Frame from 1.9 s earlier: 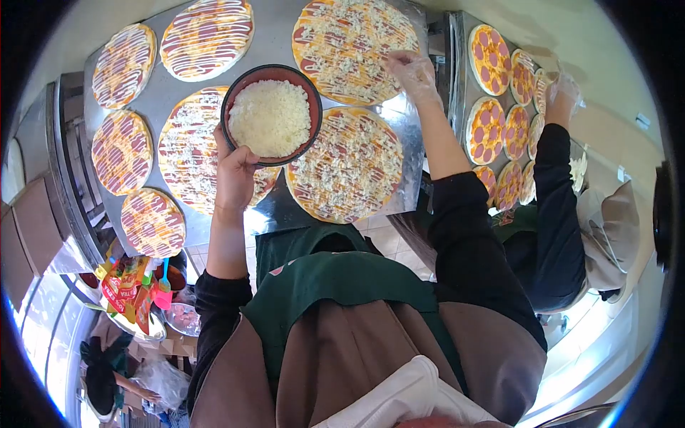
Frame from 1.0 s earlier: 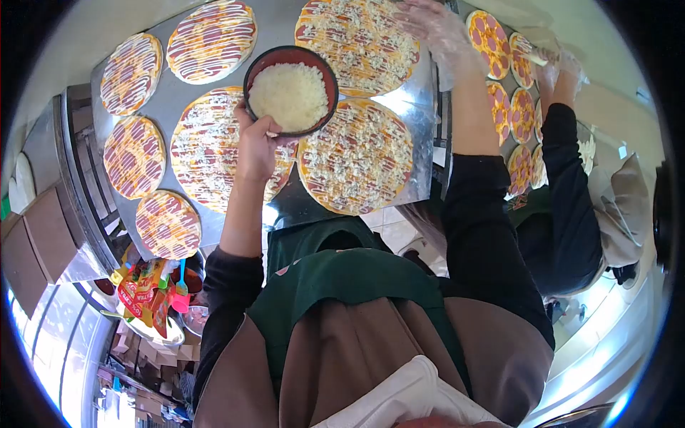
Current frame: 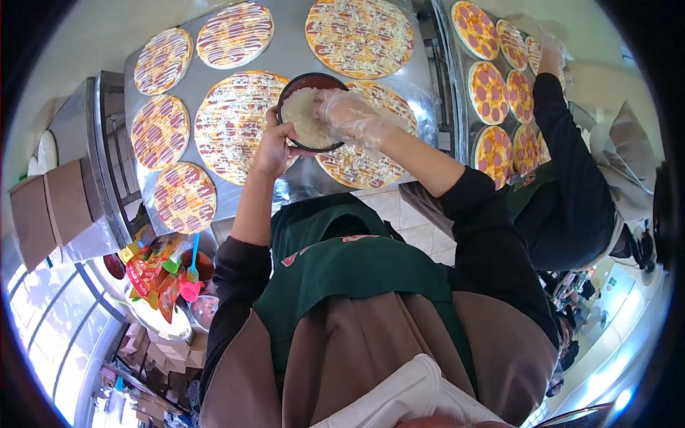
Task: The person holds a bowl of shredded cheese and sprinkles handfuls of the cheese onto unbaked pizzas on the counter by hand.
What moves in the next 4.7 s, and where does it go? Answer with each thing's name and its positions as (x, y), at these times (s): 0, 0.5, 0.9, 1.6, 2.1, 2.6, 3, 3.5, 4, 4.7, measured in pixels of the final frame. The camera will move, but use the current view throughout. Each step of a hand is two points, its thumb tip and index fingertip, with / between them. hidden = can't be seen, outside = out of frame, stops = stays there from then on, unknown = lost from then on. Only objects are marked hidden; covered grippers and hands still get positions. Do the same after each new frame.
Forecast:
red and black bowl of shredded cheese: (311, 111) (338, 81) (321, 70) (289, 118) (279, 123) (273, 135) (273, 144) (237, 85) (217, 55) (202, 43)
left hand: (296, 131)/(291, 106) (332, 100)/(320, 88) (312, 91)/(299, 80) (273, 152)/(267, 125) (266, 163)/(250, 128) (260, 172)/(249, 143) (267, 184)/(245, 153) (225, 113)/(212, 95) (193, 77)/(198, 58) (192, 63)/(188, 53)
right hand: (316, 112)/(318, 107) (342, 91)/(339, 83) (391, 37)/(388, 29) (396, 16)/(399, 12) (360, 4)/(359, 0) (376, 34)/(374, 30) (372, 48)/(371, 43) (361, 28)/(354, 26) (199, 80)/(191, 63) (198, 65)/(199, 57)

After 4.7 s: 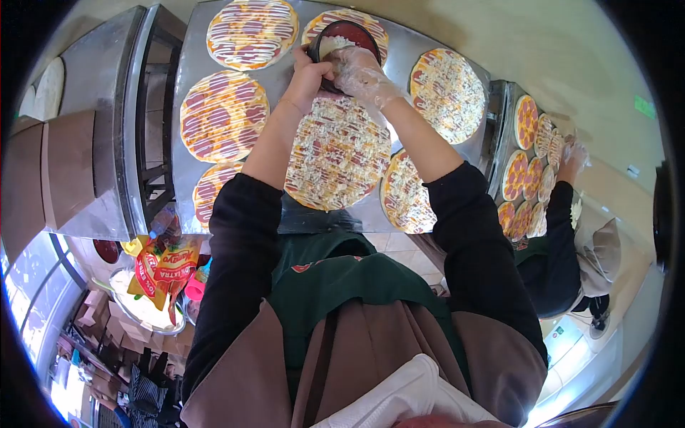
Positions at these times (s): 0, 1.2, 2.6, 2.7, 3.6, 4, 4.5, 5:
red and black bowl of shredded cheese: (345, 51) (275, 124) (264, 94) (270, 87) (317, 77) (317, 76) (312, 65) (264, 75)
left hand: (329, 70)/(315, 48) (255, 164)/(241, 124) (254, 124)/(231, 101) (261, 114)/(238, 93) (296, 80)/(303, 73) (298, 77)/(305, 74) (301, 76)/(286, 64) (248, 101)/(231, 80)
right hand: (331, 74)/(329, 63) (364, 19)/(365, 14) (329, 38)/(325, 32) (328, 39)/(327, 33) (333, 98)/(317, 89) (333, 102)/(320, 88) (330, 67)/(324, 58) (351, 66)/(344, 56)

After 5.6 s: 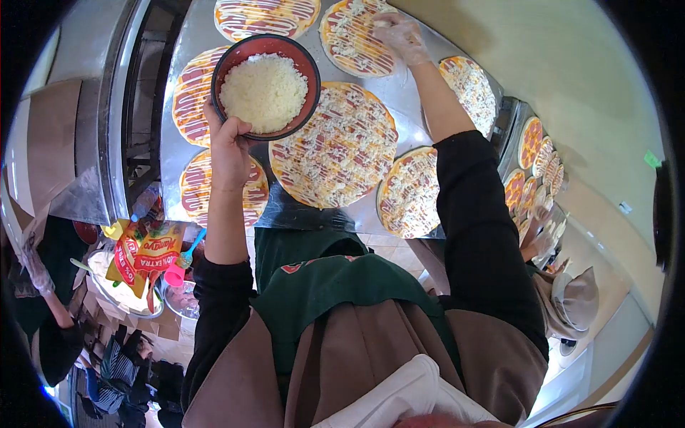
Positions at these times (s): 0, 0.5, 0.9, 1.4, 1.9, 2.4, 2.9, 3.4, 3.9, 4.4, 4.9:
red and black bowl of shredded cheese: (265, 88) (266, 89) (263, 92) (262, 96) (265, 96) (264, 92) (265, 89) (307, 62) (363, 57) (355, 65) (351, 54)
left hand: (243, 124)/(224, 88) (241, 126)/(224, 91) (238, 129)/(221, 94) (237, 134)/(221, 98) (239, 127)/(229, 97) (238, 131)/(223, 96) (239, 127)/(222, 93) (282, 88)/(266, 57) (344, 69)/(331, 46) (337, 78)/(327, 53) (335, 68)/(316, 45)
right hand: (374, 28)/(375, 19) (376, 32)/(375, 26) (382, 46)/(381, 39) (387, 60)/(377, 54) (398, 56)/(393, 47) (396, 63)/(398, 58) (407, 54)/(406, 50) (420, 38)/(417, 32) (381, 49)/(372, 36) (350, 69)/(350, 58) (359, 54)/(356, 41)

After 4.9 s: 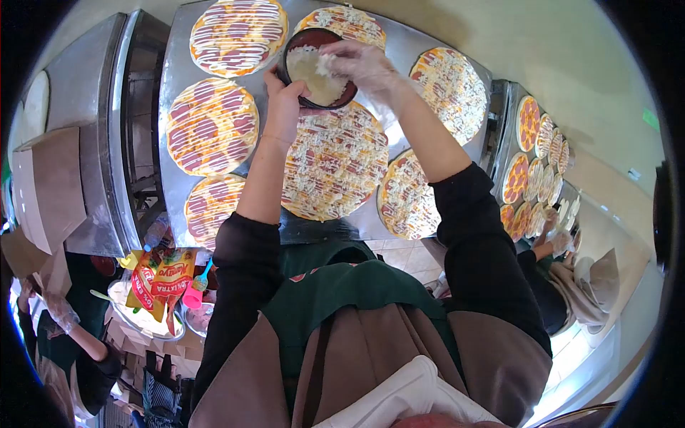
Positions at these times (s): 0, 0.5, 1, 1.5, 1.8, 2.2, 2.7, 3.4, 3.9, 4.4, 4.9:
red and black bowl of shredded cheese: (319, 68) (280, 86) (267, 114) (268, 114) (266, 116) (264, 118) (262, 121) (261, 118) (290, 73) (312, 76) (296, 72)
left hand: (304, 85)/(286, 65) (260, 118)/(242, 90) (249, 150)/(230, 114) (248, 151)/(228, 114) (245, 153)/(229, 116) (247, 155)/(224, 118) (243, 158)/(220, 125) (243, 154)/(227, 119) (275, 98)/(256, 76) (298, 100)/(285, 73) (284, 94)/(265, 74)
right hand: (326, 67)/(322, 54) (370, 33)/(370, 22) (346, 34)/(344, 26) (366, 31)/(364, 27) (373, 40)/(371, 36) (368, 49)/(364, 42) (345, 48)/(341, 42) (347, 8)/outside (342, 4)/(334, 0) (305, 84)/(301, 73) (348, 22)/(344, 16)

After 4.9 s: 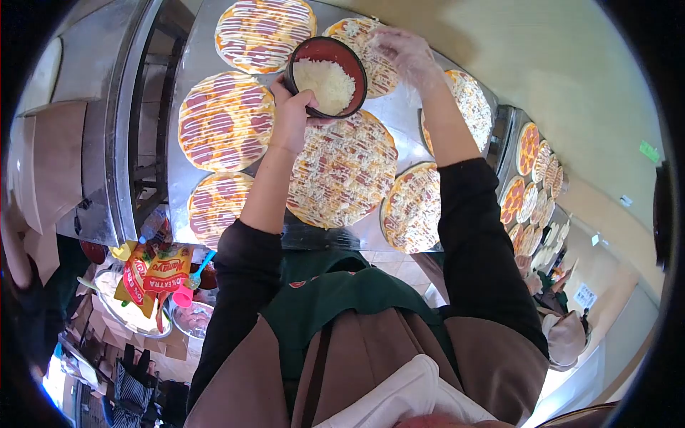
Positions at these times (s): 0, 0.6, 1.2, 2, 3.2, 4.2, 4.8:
red and black bowl of shredded cheese: (326, 78) (319, 126) (306, 135) (310, 133) (322, 226) (223, 87) (188, 147)
left hand: (314, 98)/(294, 75) (299, 158)/(279, 115) (285, 168)/(267, 128) (293, 164)/(274, 124) (300, 247)/(295, 204) (212, 113)/(198, 90) (176, 188)/(161, 154)
right hand: (380, 37)/(376, 30) (377, 23)/(378, 19) (377, 22)/(377, 17) (354, 141)/(338, 129) (334, 238)/(324, 231) (247, 63)/(247, 50) (294, 8)/outside

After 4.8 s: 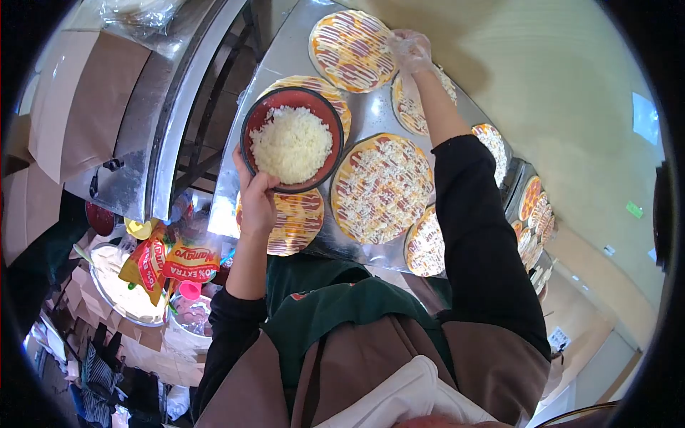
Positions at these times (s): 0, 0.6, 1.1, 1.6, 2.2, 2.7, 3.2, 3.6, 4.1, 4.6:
red and black bowl of shredded cheese: (291, 140) (283, 155) (283, 162) (274, 169) (271, 171) (272, 173) (274, 173) stops
left hand: (271, 177)/(250, 137) (263, 197)/(242, 151) (264, 206)/(242, 157) (258, 215)/(235, 164) (256, 216)/(233, 169) (256, 218)/(234, 169) (260, 218)/(234, 171) stops
right hand: (389, 41)/(391, 34) (355, 8)/(355, 13) (334, 48)/(337, 45) (349, 73)/(346, 65) (344, 27)/(345, 23) (344, 27)/(343, 23) (373, 25)/(370, 18) (390, 35)/(391, 30) (394, 31)/(397, 23) (370, 22)/(369, 16)

